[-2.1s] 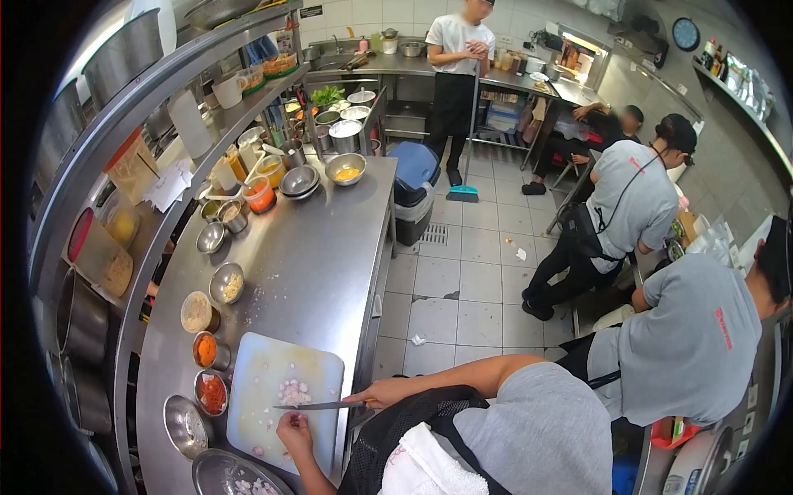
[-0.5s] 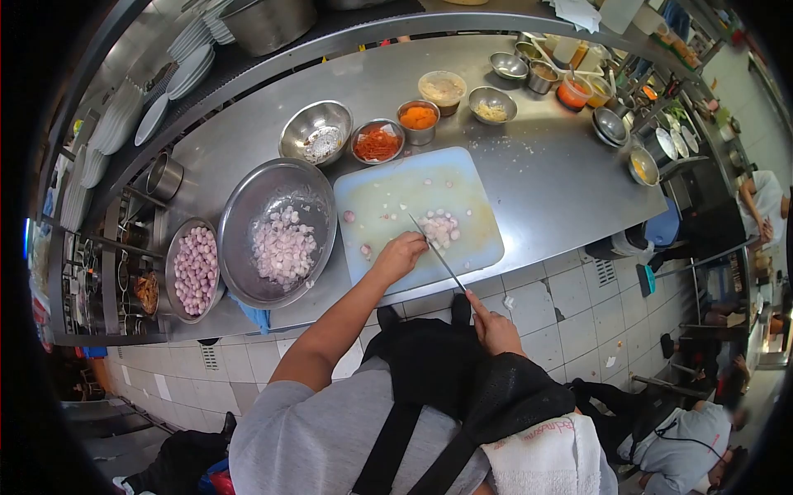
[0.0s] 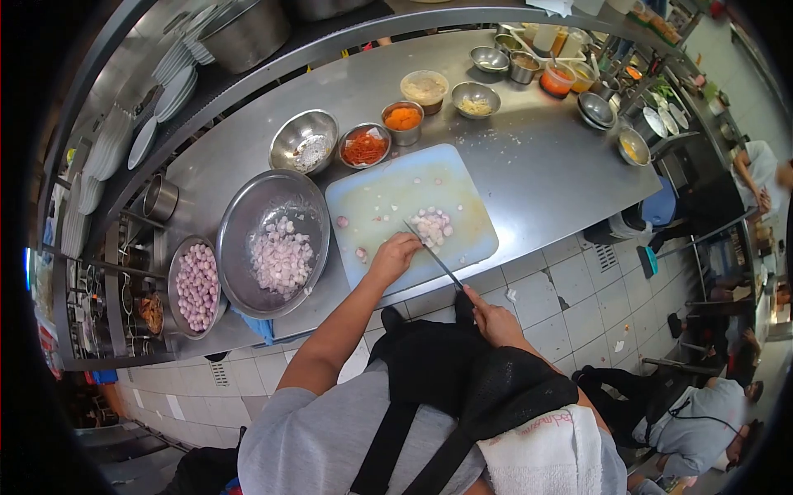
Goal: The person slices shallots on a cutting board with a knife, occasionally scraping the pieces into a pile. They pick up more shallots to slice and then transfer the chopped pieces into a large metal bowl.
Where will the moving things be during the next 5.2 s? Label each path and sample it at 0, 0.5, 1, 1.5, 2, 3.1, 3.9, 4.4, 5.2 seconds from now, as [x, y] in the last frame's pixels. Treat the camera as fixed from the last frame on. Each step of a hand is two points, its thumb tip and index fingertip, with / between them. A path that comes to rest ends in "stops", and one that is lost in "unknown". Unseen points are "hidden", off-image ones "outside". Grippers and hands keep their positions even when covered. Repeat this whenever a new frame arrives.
knife with yellow handle: [444, 266] [446, 269] [445, 267] [443, 264] [443, 269] [490, 288] [495, 263] [484, 269] [503, 265]
pile of sliced shallots: [431, 226] [431, 226] [431, 226] [431, 226] [431, 226] [439, 223] [417, 216] [433, 227] [433, 227]
left hand: [416, 247]/[420, 243] [415, 248]/[417, 244] [417, 244]/[418, 240] [414, 245]/[417, 241] [414, 245]/[416, 241] [472, 254]/[477, 227] [456, 235]/[456, 207] [390, 200]/[386, 184] [447, 191]/[448, 180]
right hand: [475, 309]/[468, 281] [477, 310]/[471, 282] [477, 313]/[471, 284] [473, 308]/[467, 280] [476, 315]/[471, 286] [502, 317]/[510, 290] [503, 302]/[511, 285] [491, 298]/[495, 283] [506, 291]/[508, 276]

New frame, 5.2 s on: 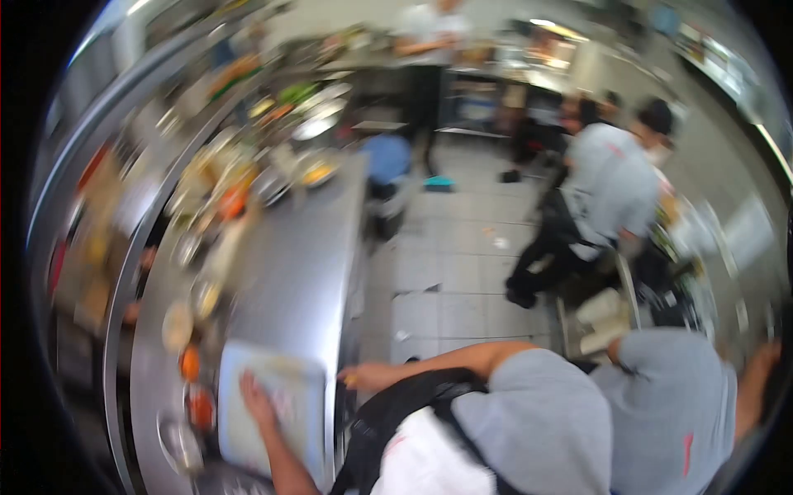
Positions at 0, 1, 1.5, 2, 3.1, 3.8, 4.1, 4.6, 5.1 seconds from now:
knife with yellow handle: [327, 375] [323, 382] [325, 426] [311, 415] [334, 385] [309, 403] [327, 432] [293, 490] [278, 382]
pile of sliced shallots: [281, 402] [282, 405] [285, 400] hidden outside stops
left hand: [256, 377]/[250, 368] [292, 395]/[276, 385] [292, 397]/[276, 388] [255, 406]/[248, 399] [244, 454]/[231, 449] [259, 440]/[249, 438] [255, 433]/[243, 433] outside outside
right hand: [349, 384]/[340, 374] [351, 389]/[343, 385] [339, 437]/[335, 435] [320, 429]/[322, 428] [353, 403]/[353, 406] [321, 406]/[319, 408] [329, 435]/[332, 436] [325, 485]/[309, 480] [312, 418]/[290, 402]

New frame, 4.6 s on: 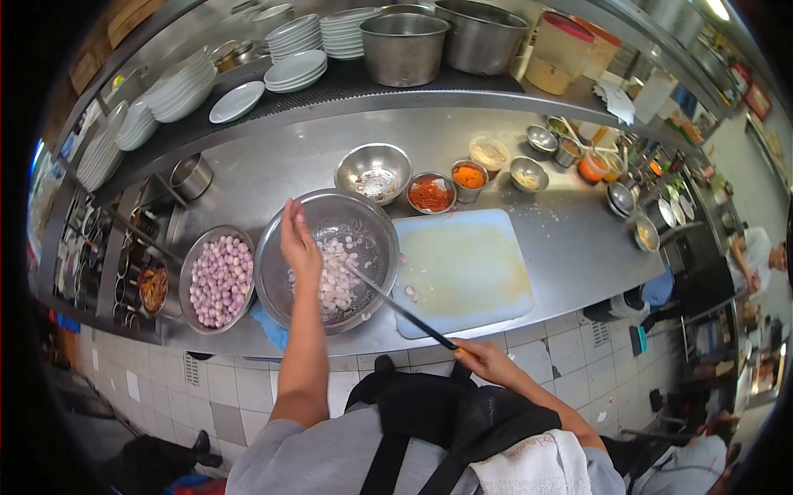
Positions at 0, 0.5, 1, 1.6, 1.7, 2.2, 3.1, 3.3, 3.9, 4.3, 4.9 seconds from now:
knife with yellow handle: [406, 314] [500, 273] [499, 272] [499, 272] [499, 272] [499, 272] [499, 272] [499, 267] [524, 311] [507, 315] [489, 317]
small peeled shallot: [410, 292] [410, 292] [410, 292] [410, 292] [410, 292] [414, 290] [434, 276] [457, 291] [473, 279] stops
left hand: [299, 212]/[292, 197] [332, 288]/[349, 263] [423, 332]/[428, 321] [416, 311]/[409, 298] [417, 311]/[408, 299] [418, 297]/[411, 287] [419, 301]/[421, 294] [457, 291]/[461, 280] [473, 283]/[476, 269] [477, 282]/[477, 274] [474, 279]/[476, 276]
right hand: [456, 354]/[450, 336] [489, 317]/[500, 293] [497, 315]/[503, 288] [538, 389]/[537, 382] [547, 392]/[546, 385] [539, 401]/[539, 394] [498, 319]/[502, 305] [494, 309]/[502, 287] [531, 346]/[532, 346] [517, 349]/[521, 341] [505, 355]/[507, 329]

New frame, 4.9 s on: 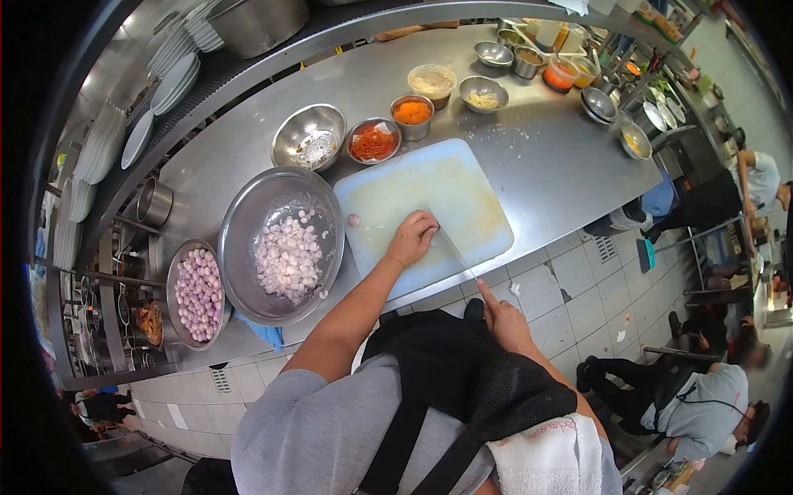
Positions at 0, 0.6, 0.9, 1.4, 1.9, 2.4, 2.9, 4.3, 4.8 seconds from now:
small peeled shallot: [432, 229] [431, 232] [425, 233] [415, 235] [429, 242] [431, 243] [433, 240] [431, 238] [425, 238]
left hand: [433, 225]/[435, 222] [434, 228]/[436, 224] [439, 227]/[438, 220] [429, 236]/[426, 223] [439, 245]/[436, 235] [430, 245]/[429, 234] [431, 245]/[433, 242] [435, 241]/[437, 235] [424, 234]/[424, 232]

